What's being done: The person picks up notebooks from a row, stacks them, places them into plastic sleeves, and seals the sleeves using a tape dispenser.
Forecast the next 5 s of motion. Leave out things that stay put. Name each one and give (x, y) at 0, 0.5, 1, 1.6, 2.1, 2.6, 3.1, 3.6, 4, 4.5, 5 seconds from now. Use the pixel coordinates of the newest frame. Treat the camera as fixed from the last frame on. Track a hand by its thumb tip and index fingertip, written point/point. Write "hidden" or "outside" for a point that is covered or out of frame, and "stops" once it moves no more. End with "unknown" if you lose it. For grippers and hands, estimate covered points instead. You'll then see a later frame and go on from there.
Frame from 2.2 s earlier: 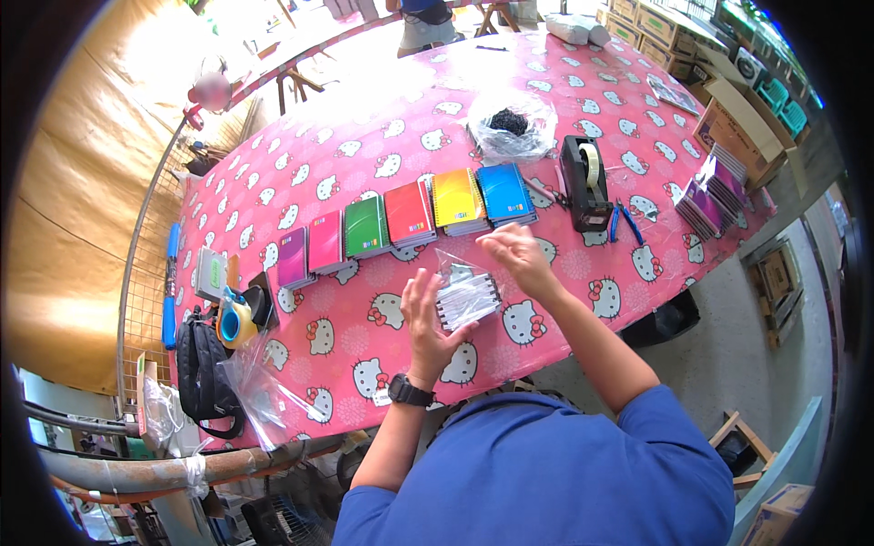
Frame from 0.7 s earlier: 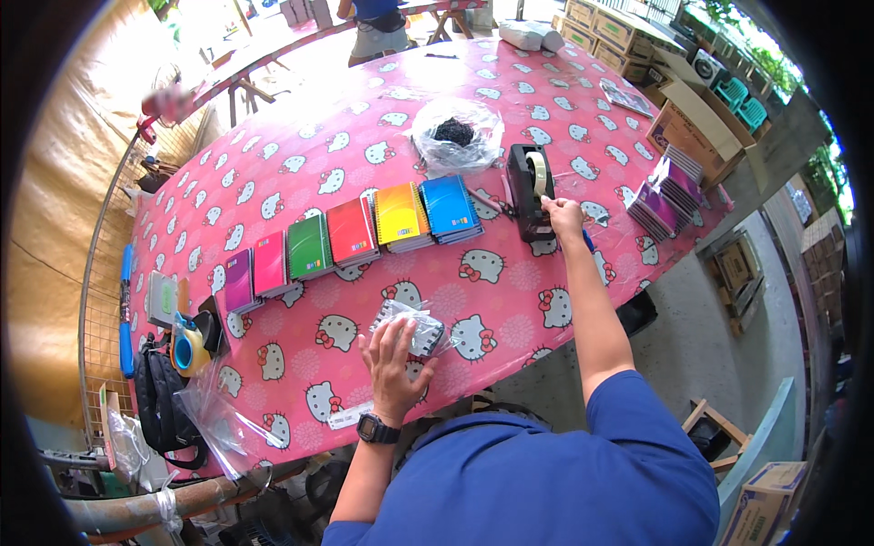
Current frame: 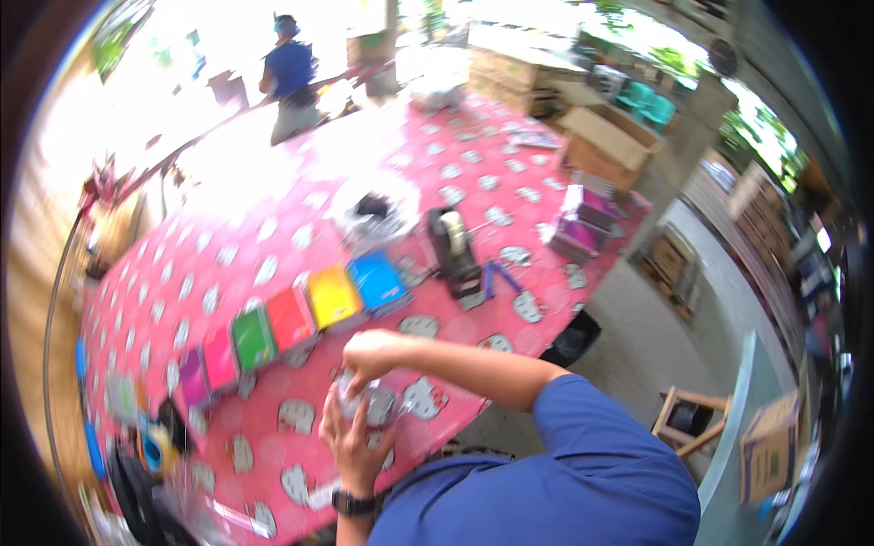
plastic-wrapped bundle of notebooks: (369, 403) (380, 410) (381, 372) (386, 395) (385, 390) (374, 388) (375, 383) (372, 383) (376, 383) stops
left hand: (393, 430)/(370, 396) (394, 439)/(376, 392) (371, 406)/(317, 360) (373, 386)/(347, 355) (406, 409)/(350, 372) (388, 430)/(357, 397) (378, 429)/(380, 387) (363, 433)/(343, 401) (375, 432)/(377, 389) (390, 417)/(379, 396) (355, 436)/(376, 398)
right hand: (354, 395)/(366, 376) (355, 396)/(368, 377) (421, 380)/(421, 371) (393, 363)/(386, 348) (401, 414)/(385, 354) (429, 402)/(393, 395) (418, 415)/(377, 403) (437, 381)/(400, 386) (440, 386)/(391, 400) (442, 390)/(395, 402) (445, 388)/(401, 408)

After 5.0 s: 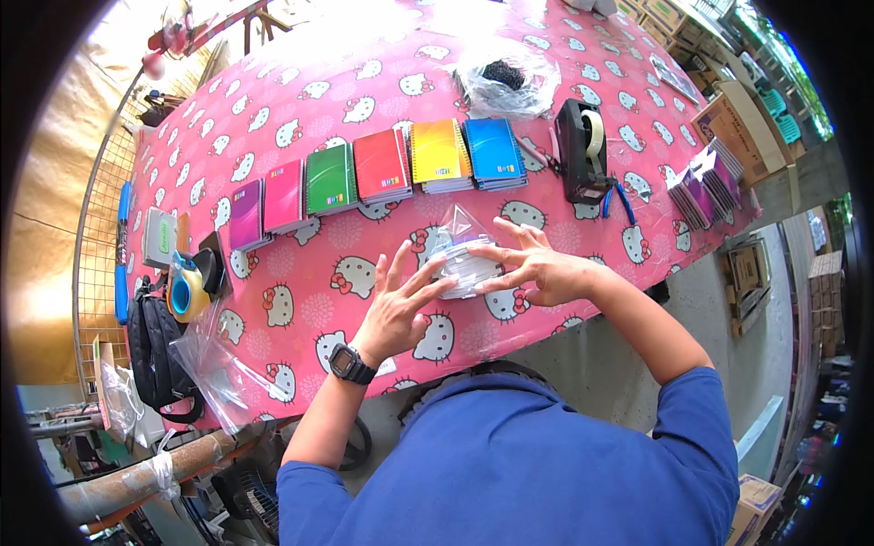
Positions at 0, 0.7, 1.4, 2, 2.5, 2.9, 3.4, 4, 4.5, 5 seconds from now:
plastic-wrapped bundle of notebooks: (464, 266) (475, 262) (467, 266) (468, 270) (463, 271) (469, 280) (466, 306) (471, 288) (450, 280) (465, 277)
left hand: (416, 316)/(456, 280) (429, 313)/(474, 278) (434, 317)/(474, 279) (444, 248)/(420, 205) (444, 245)/(447, 241) (457, 235)/(446, 209) (479, 296)/(472, 239) (474, 263)/(478, 251) (448, 257)/(418, 227) (485, 321)/(472, 274)
right hand: (531, 293)/(480, 300) (597, 156)/(595, 165) (460, 259)/(484, 246) (477, 256)/(472, 232) (470, 236)/(465, 234) (469, 244)/(463, 235) (484, 300)/(478, 253) (485, 255)/(492, 248) (461, 259)/(471, 245) (606, 157)/(603, 152)

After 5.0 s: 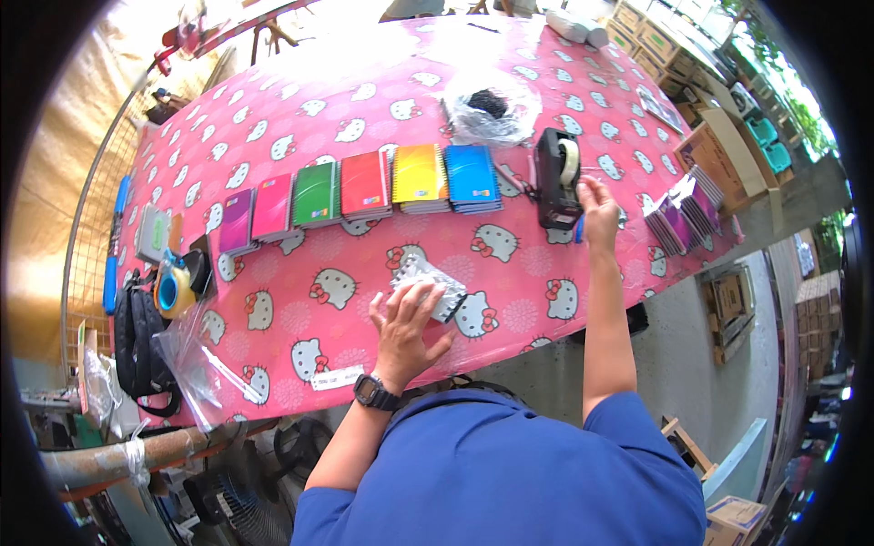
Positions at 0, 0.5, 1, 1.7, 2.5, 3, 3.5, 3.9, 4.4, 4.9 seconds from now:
plastic-wrapped bundle of notebooks: (430, 288) (430, 285) (426, 286) (438, 284) (680, 228) (680, 206) (677, 223) stops
clear plastic wrapping sheet: hidden hidden hidden hidden hidden hidden (197, 371) (226, 347) (380, 308) (332, 316)
left hand: (453, 335)/(441, 289) (449, 336)/(443, 289) (439, 339)/(440, 290) (445, 336)/(460, 279) (480, 308)/(470, 262) (371, 321)/(358, 296) (265, 376)/(237, 368) (230, 378)/(210, 372) (379, 333)/(347, 299) (322, 332)/(290, 312)
right hand: (580, 182)/(578, 178) (568, 190)/(573, 193) (472, 224)/(478, 232) (436, 266)/(439, 272) (693, 235)/(672, 233) (670, 216)/(682, 209) (321, 354)/(314, 351) (289, 343)/(286, 344) (422, 317)/(431, 280) (404, 286)/(400, 261)

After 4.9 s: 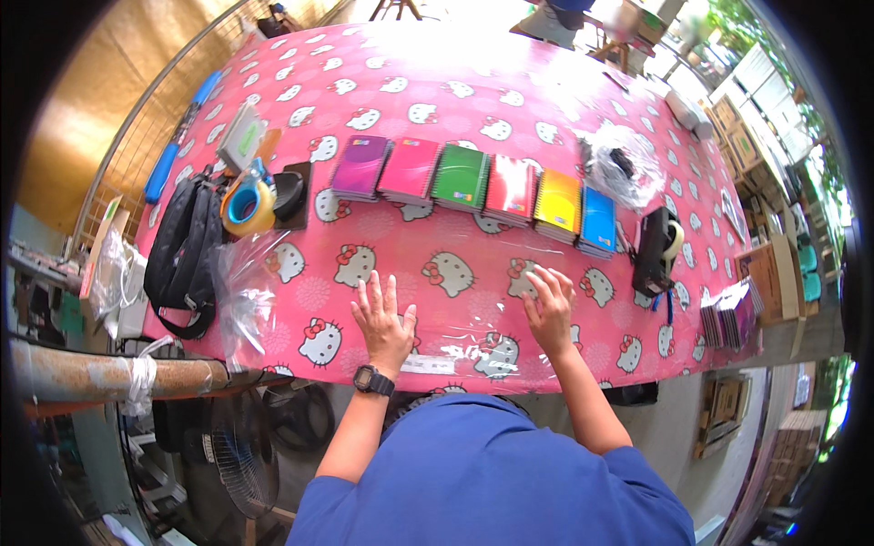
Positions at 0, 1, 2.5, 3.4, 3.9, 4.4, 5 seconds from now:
clear plastic wrapping sheet: (471, 303) (496, 308) stops
purple spiral notebook: (359, 164) (353, 252) (463, 309) hidden hidden hidden hidden
pink spiral notebook: (410, 168) (410, 168) (435, 216) (462, 308) (454, 295) (452, 301) (456, 294)
green spiral notebook: (460, 176) (460, 176) (460, 176) (512, 266) (466, 316) (463, 327) (466, 324)
left hand: (416, 310)/(391, 277) (351, 263)/(337, 238) (451, 297)/(450, 290) (452, 295)/(447, 294) (454, 291)/(448, 293) (459, 300)/(443, 288) (455, 305)/(444, 288)
right hand: (522, 297)/(528, 274) (341, 231)/(334, 217) (477, 195)/(475, 187) (522, 243)/(492, 240) (484, 332)/(474, 310) (506, 234)/(502, 216) (460, 212)/(458, 184)

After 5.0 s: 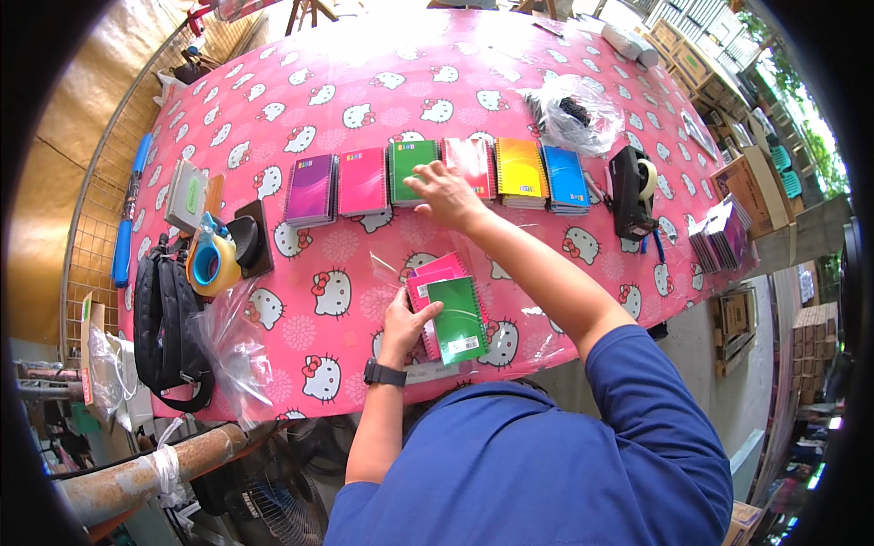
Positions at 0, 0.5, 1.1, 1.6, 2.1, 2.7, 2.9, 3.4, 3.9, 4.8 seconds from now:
pink spiral notebook: (438, 291) (440, 293) (434, 278) (425, 271) (420, 265) (424, 266) (423, 266) (422, 266) (421, 267) hidden
green spiral notebook: (456, 319) (461, 320) (460, 301) (455, 292) hidden hidden hidden hidden hidden hidden
green spiral notebook: (412, 171) (415, 170) (446, 316) (444, 308) (441, 304) (417, 292) (416, 292) hidden hidden hidden
red spiral notebook: (468, 165) (468, 165) (468, 165) (462, 174) (475, 178) (458, 307) (458, 305) (468, 300) (466, 297) hidden
yellow spiral notebook: (520, 168) (520, 168) (520, 168) (520, 168) (520, 168) (517, 167) (512, 176) (448, 306) (449, 303) hidden
blue spiral notebook: (565, 176) (565, 176) (565, 176) (565, 176) (565, 176) (565, 176) (565, 176) (565, 176) (537, 213) (473, 300)
left hand: (440, 303)/(425, 289) (447, 304)/(431, 291) (432, 300)/(405, 275) (430, 298)/(398, 279) (428, 296)/(383, 277) (430, 294)/(390, 272) (430, 294)/(391, 273) (439, 303)/(384, 277) (432, 294)/(391, 273) (476, 319)/(448, 268)
right hand: (419, 208)/(409, 181) (416, 178)/(417, 175) (482, 215)/(493, 213) (461, 170)/(484, 143) (470, 164)/(478, 141) (517, 194)/(514, 183) (528, 173)/(524, 160) (482, 304)/(491, 290) (555, 196)/(544, 184) (483, 315)/(481, 261)

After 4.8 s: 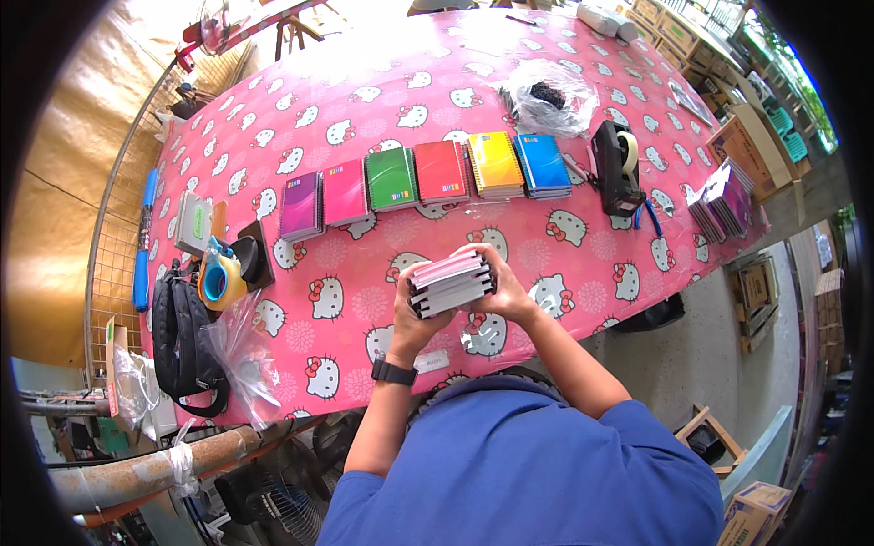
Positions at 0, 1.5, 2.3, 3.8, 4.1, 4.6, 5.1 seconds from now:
clear plastic wrapping sheet: (468, 289) (494, 281) (466, 267) (447, 278) (458, 277) (469, 275) (455, 275)
blue spiral notebook: (452, 291) (437, 279) hidden (441, 275) (455, 274) (468, 271) (464, 270)
left hand: (459, 310)/(425, 263) (433, 273)/(391, 265) unknown
right hand: (463, 305)/(458, 253) (524, 267)/(529, 261) (476, 225)/(486, 216) (446, 281)/(466, 247) (466, 279)/(468, 234) (471, 279)/(460, 246) (468, 279)/(459, 244)

